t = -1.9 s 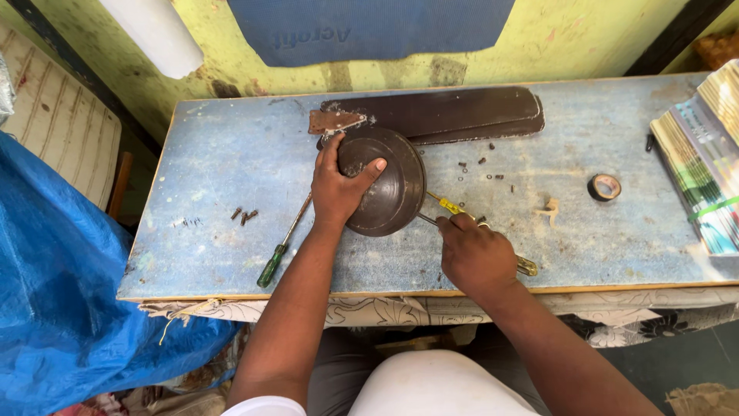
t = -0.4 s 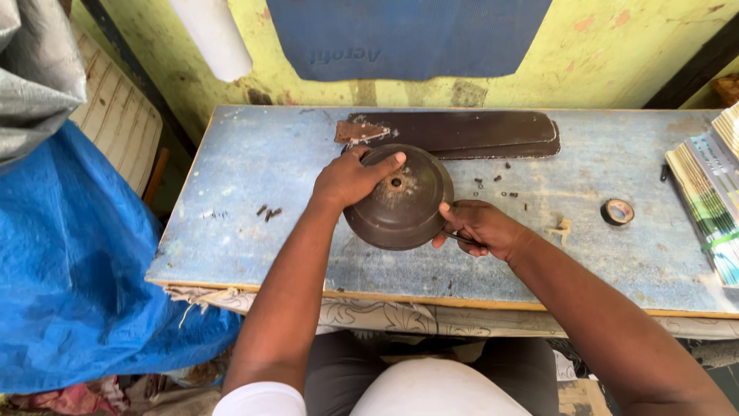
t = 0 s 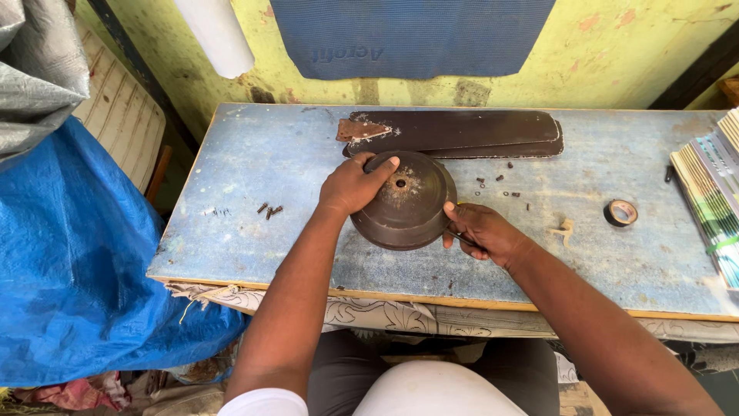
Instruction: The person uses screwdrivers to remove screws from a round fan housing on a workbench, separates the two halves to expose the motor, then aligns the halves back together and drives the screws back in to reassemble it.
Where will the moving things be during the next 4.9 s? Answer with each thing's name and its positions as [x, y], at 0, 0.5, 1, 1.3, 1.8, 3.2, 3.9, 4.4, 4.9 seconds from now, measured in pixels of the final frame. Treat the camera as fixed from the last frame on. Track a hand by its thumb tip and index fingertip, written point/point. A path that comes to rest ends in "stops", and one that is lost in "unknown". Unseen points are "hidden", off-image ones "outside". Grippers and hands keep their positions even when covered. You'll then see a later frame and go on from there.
large screwdriver with dark olive handle: [473, 244] [486, 244] [501, 232] [498, 219] [502, 209] [502, 231] [501, 223] [499, 210] [531, 206]
left hand: [398, 162]/[371, 157] [399, 162]/[383, 146] [398, 158]/[383, 146] [390, 155]/[379, 149] [383, 153]/[376, 150] [395, 157]/[387, 144] [396, 151]/[391, 142] [386, 153]/[388, 143] [401, 153]/[396, 143]
right hand: [450, 200]/[442, 226] [460, 245]/[455, 210] [467, 224]/[469, 220] [471, 215]/[460, 200] [496, 216]/[501, 213] [496, 235]/[491, 230] [495, 226]/[490, 219] [497, 213]/[492, 208] [536, 216]/[531, 210]

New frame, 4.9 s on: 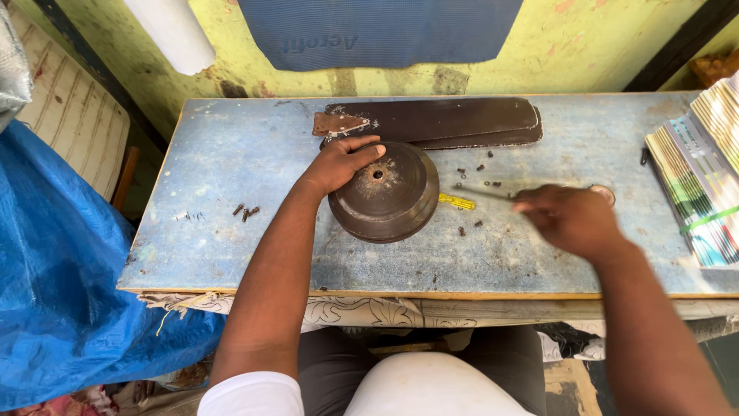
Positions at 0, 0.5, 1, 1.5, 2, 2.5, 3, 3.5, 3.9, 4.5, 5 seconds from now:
round brown fan motor housing: [383, 192] [390, 193] [398, 190] [405, 186] [411, 189] [404, 195] stops
left hand: [384, 151]/[378, 139] [393, 151]/[382, 139] [352, 155]/[365, 145] [347, 137]/[376, 140] [377, 172]/[365, 140] [410, 228]/[346, 164] [410, 225]/[354, 167] [415, 225]/[356, 164] [407, 225]/[353, 167] [404, 223]/[352, 166] [398, 220]/[351, 165]
right hand: [522, 212]/[516, 205] [507, 192]/[521, 175] [430, 239]/[446, 155] [449, 226]/[449, 159] [451, 217]/[454, 182] [417, 213]/[411, 153] [447, 211]/[415, 167] [449, 220]/[425, 182] [433, 217]/[422, 172] [500, 225]/[493, 168] [508, 230]/[512, 175]

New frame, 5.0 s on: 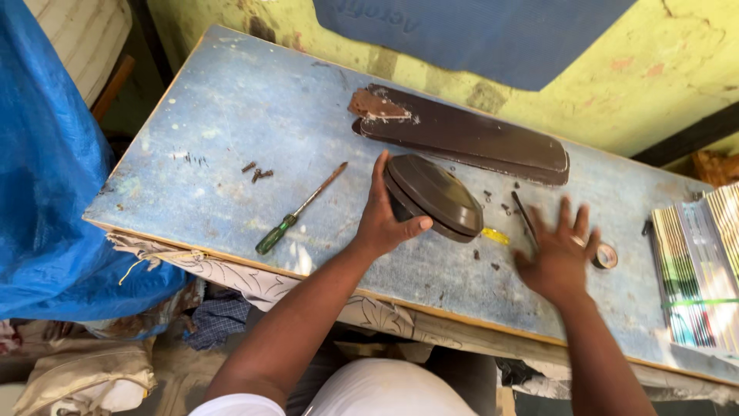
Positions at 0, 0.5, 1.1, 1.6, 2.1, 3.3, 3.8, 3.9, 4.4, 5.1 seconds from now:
round brown fan motor housing: [433, 198] [431, 195] [436, 193] [439, 193] [432, 190] [440, 198] [463, 195] [462, 197] [454, 188] [458, 191]
left hand: [428, 219]/[384, 147] [428, 217]/[382, 143] [440, 233]/[395, 148] [437, 229]/[394, 146] [426, 214]/[382, 146] [474, 262]/[405, 168] [455, 260]/[435, 152] [453, 260]/[438, 152] [444, 245]/[431, 145] [443, 253]/[441, 148]
right hand: [511, 255]/[531, 204] [505, 252]/[543, 202] [460, 221]/[450, 191] [457, 235]/[471, 184] [467, 221]/[472, 188] [451, 228]/[466, 174] [478, 217]/[488, 173] [477, 222]/[493, 165] [472, 213]/[491, 164] [452, 241]/[475, 143]

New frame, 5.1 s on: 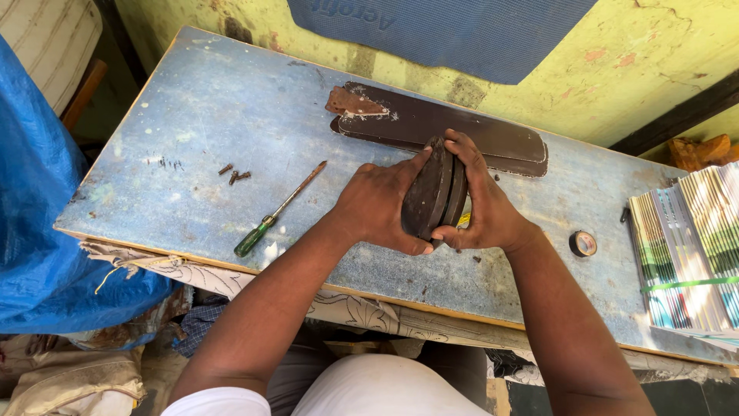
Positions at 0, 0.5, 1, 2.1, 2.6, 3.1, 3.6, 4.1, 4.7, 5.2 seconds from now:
round brown fan motor housing: [436, 191] [434, 186] [437, 185] [436, 197] [442, 199] [435, 190] [416, 188] [403, 188] [410, 190] [410, 193]
left hand: [424, 252]/[419, 148] [426, 250]/[421, 146] [428, 248]/[425, 144] [407, 217]/[395, 125] [426, 164]/[417, 147] [407, 151]/[399, 151] [388, 166]/[373, 163] [361, 168]/[357, 154] [379, 238]/[357, 156] [377, 236]/[361, 154]
right hand: [432, 240]/[451, 142] [429, 240]/[452, 152] [456, 216]/[476, 130] [438, 245]/[458, 146] [471, 220]/[470, 153] [452, 184]/[477, 167] [462, 155]/[464, 158] [443, 173]/[442, 169] [447, 241]/[457, 166] [441, 239]/[461, 166]

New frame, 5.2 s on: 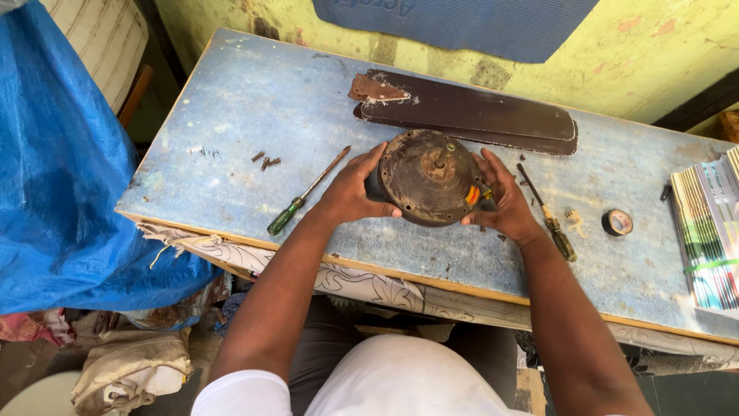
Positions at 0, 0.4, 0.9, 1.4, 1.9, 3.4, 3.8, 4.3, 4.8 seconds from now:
round brown fan motor housing: [431, 177] [428, 177] [421, 175] [420, 180] [422, 190] [429, 175] [430, 179] [430, 175] [430, 183]
left hand: [398, 219]/[383, 141] [398, 209]/[379, 141] [398, 208]/[376, 138] [389, 224]/[377, 142] [395, 235]/[386, 147] [400, 226]/[395, 146] stops
right hand: [463, 222]/[482, 149] [464, 213]/[477, 155] [455, 221]/[473, 157] [455, 235]/[478, 146] [446, 244]/[471, 160] [450, 235]/[480, 153] stops

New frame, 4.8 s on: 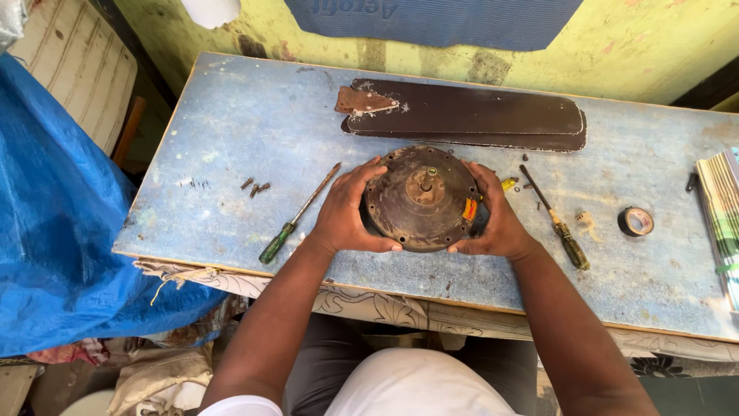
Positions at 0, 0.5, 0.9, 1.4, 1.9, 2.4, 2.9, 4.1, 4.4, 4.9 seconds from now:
round brown fan motor housing: [423, 198] [421, 194] [421, 198] [425, 196] [384, 176] [392, 176] [399, 169] [404, 184] [402, 184] [396, 182]
large screwdriver with dark olive handle: [554, 217] [554, 217] [554, 217] [554, 217] [554, 217] [554, 217] [554, 217] [577, 150] [500, 171] [420, 135]
left hand: [398, 248]/[384, 167] [402, 245]/[383, 167] [403, 250]/[380, 166] [400, 258]/[384, 177] [408, 245]/[367, 159] [362, 215]/[332, 179] [378, 187]/[362, 144] [427, 219]/[403, 112] [421, 229]/[404, 112] [417, 229]/[399, 112]
right hand: [453, 252]/[472, 163] [510, 212]/[541, 169] [477, 225]/[493, 199] [449, 223]/[488, 183] [382, 205]/[410, 152] [397, 192]/[421, 143] [385, 204]/[426, 147] [595, 183]/[610, 152] [524, 185]/[540, 168] [439, 127]/[470, 116]

